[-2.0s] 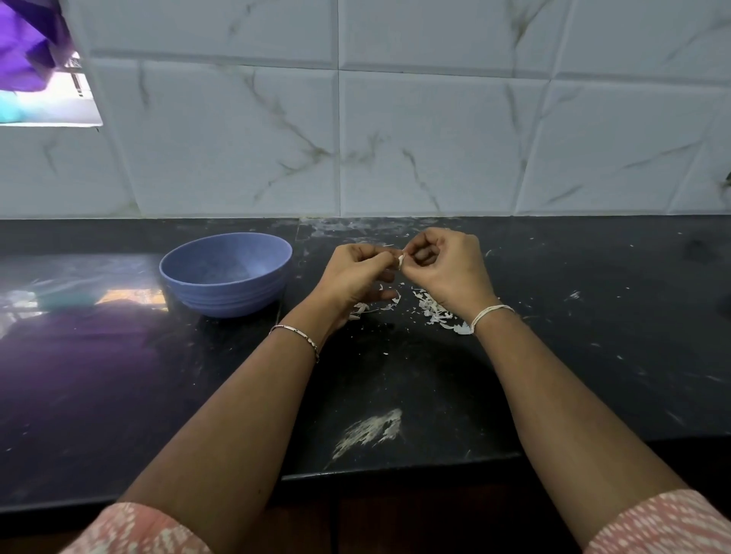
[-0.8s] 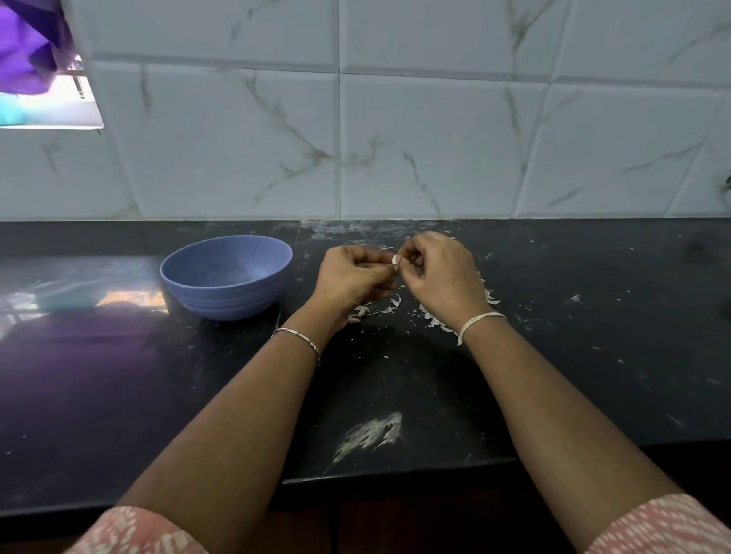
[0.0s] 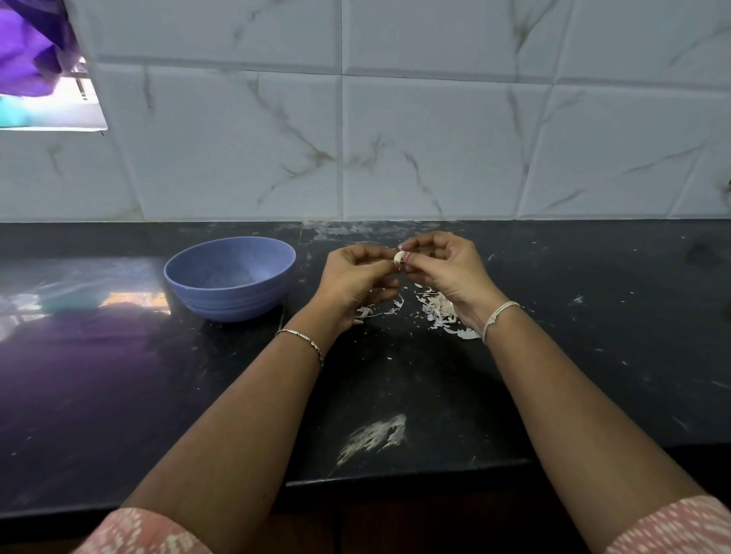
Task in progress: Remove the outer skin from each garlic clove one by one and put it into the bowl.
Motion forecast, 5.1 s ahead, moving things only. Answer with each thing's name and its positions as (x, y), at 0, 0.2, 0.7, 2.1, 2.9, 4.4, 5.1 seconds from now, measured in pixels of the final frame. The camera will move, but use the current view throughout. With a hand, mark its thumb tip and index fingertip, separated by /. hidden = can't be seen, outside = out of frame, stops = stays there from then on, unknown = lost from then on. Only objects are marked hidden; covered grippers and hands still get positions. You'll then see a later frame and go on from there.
left hand: (400, 265)/(398, 260) (401, 265)/(397, 263) (400, 271)/(400, 265) (395, 270)/(404, 260) (396, 280)/(403, 261) (394, 261)/(399, 255) (398, 268)/(402, 257)
right hand: (401, 259)/(404, 249) (400, 261)/(408, 253) (401, 269)/(409, 264) (396, 271)/(402, 272) (400, 275)/(406, 276) (401, 265)/(401, 266) (399, 267)/(407, 261)

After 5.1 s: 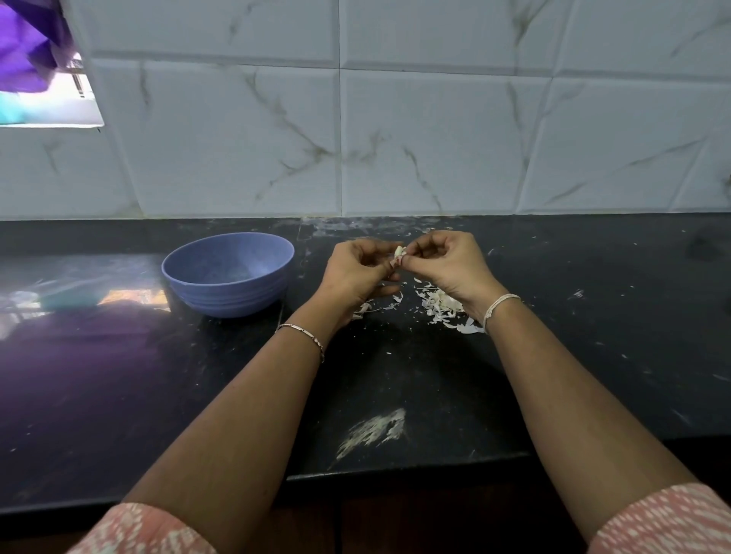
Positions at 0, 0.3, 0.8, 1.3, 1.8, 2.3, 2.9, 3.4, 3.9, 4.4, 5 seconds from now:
right hand: (398, 261)/(406, 256) (402, 264)/(401, 262) (403, 263)/(403, 263) (402, 269)/(400, 268) (400, 264)/(398, 268) (399, 261)/(401, 268) (397, 258)/(404, 255) (399, 258)/(404, 252) (398, 259)/(405, 252) (414, 255)/(419, 261) (404, 255)/(407, 253)

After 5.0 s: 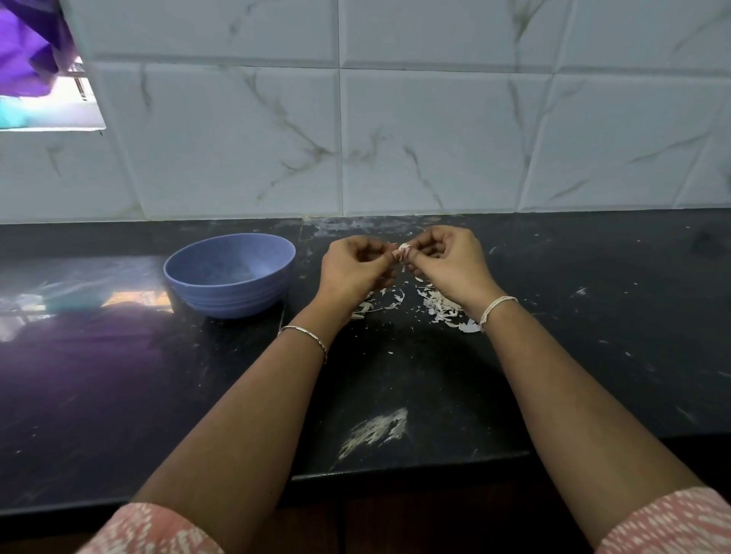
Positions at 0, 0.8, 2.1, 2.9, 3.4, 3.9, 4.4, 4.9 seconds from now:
small white garlic clove: hidden hidden hidden hidden (385, 274) (405, 270) (394, 284) (393, 253)
left hand: (399, 255)/(394, 253) (383, 246)/(395, 244) (254, 250)/(261, 253) (317, 245)/(328, 242) (387, 273)/(379, 264) (360, 262)/(360, 245) (358, 257)/(359, 238) (393, 267)/(387, 254)
right hand: (405, 254)/(408, 252) (413, 241)/(415, 244) (331, 271)/(327, 271) (354, 261)/(351, 253) (386, 283)/(383, 268) (411, 273)/(406, 265) (403, 279)/(395, 287) (395, 257)/(394, 254)

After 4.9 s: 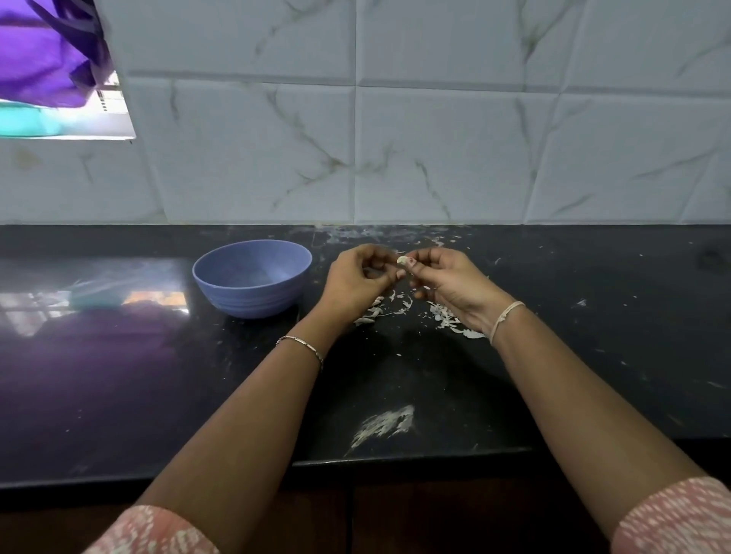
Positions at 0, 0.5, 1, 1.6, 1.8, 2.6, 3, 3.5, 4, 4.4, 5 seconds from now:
small white garlic clove: (403, 262) (399, 268) (409, 272) (403, 315) (410, 270) (408, 262) (408, 264) (407, 266) (406, 260) (404, 261) (403, 255)
left hand: (402, 275)/(397, 263) (400, 267)/(392, 267) (387, 297)/(382, 291) (358, 278)/(376, 260) (396, 286)/(397, 263) (402, 266)/(405, 261) (403, 266)/(406, 262) (401, 269)/(407, 265) (406, 261)/(407, 262) (398, 265)/(403, 262) (405, 252)/(406, 259)
right hand: (405, 266)/(404, 263) (400, 272)/(402, 268) (413, 274)/(409, 271) (411, 308)/(401, 312) (411, 272)/(409, 264) (409, 264)/(410, 262) (408, 264)/(410, 266) (410, 270)/(411, 271) (412, 266)/(413, 265) (403, 267)/(406, 266) (404, 259)/(408, 260)

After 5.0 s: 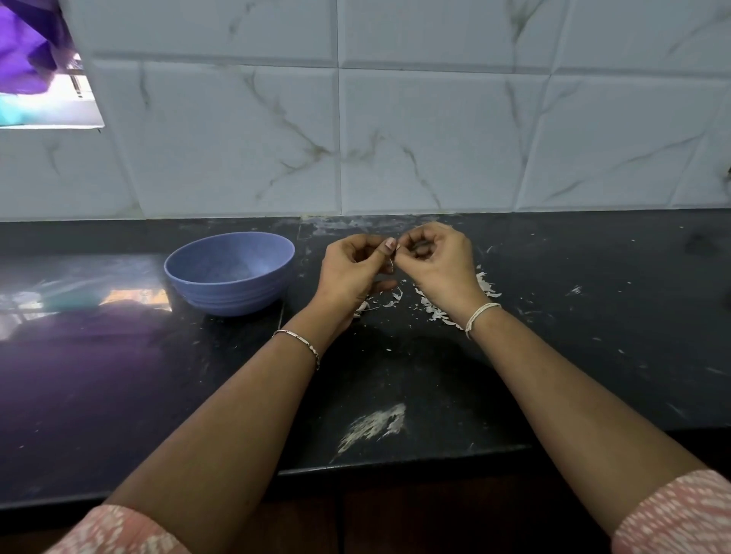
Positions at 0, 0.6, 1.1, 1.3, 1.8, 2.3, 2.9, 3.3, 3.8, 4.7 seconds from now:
left hand: (394, 242)/(394, 249) (393, 244)/(388, 246) (392, 249)/(386, 251) (391, 248)/(385, 251) (394, 245)/(391, 244) (394, 246)/(392, 243) (389, 252)/(390, 251) (384, 256)/(393, 252) (397, 255)/(392, 255) (392, 255)/(390, 243)
right hand: (393, 248)/(397, 250) (395, 248)/(395, 242) (396, 246)/(392, 242) (396, 247)/(395, 244) (400, 246)/(402, 239) (397, 245)/(399, 245) (419, 233)/(420, 232) (411, 255)/(406, 247) (396, 254)/(399, 251) (402, 245)/(400, 245)

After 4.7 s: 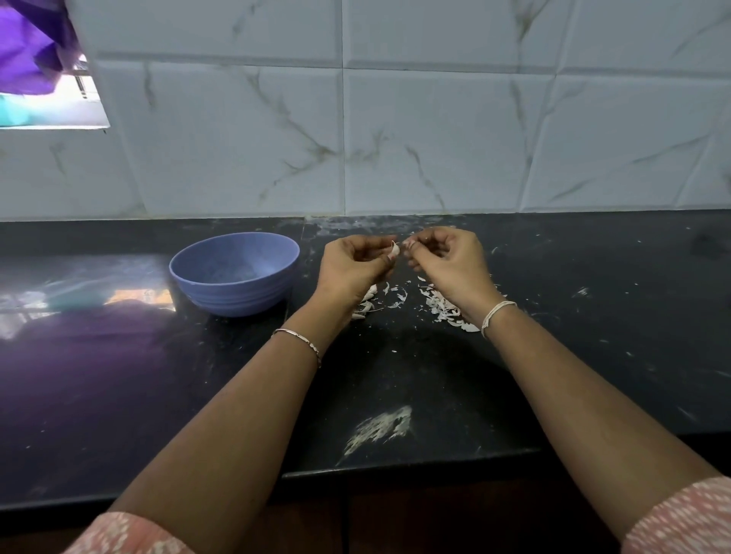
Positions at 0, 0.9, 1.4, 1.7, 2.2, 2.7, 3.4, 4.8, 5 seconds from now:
left hand: (398, 256)/(396, 243) (399, 252)/(395, 248) (390, 251)/(390, 251) (391, 252)/(391, 250) (396, 254)/(398, 252) (401, 262)/(400, 253) (401, 262)/(401, 256) (400, 260)/(398, 263) (399, 259)/(397, 263)
right hand: (407, 246)/(405, 246) (409, 246)/(403, 244) (407, 245)/(402, 244) (403, 249)/(399, 246) (421, 240)/(417, 241) (439, 258)/(425, 256) (406, 261)/(411, 261) (403, 267)/(402, 263) (406, 265)/(401, 259)

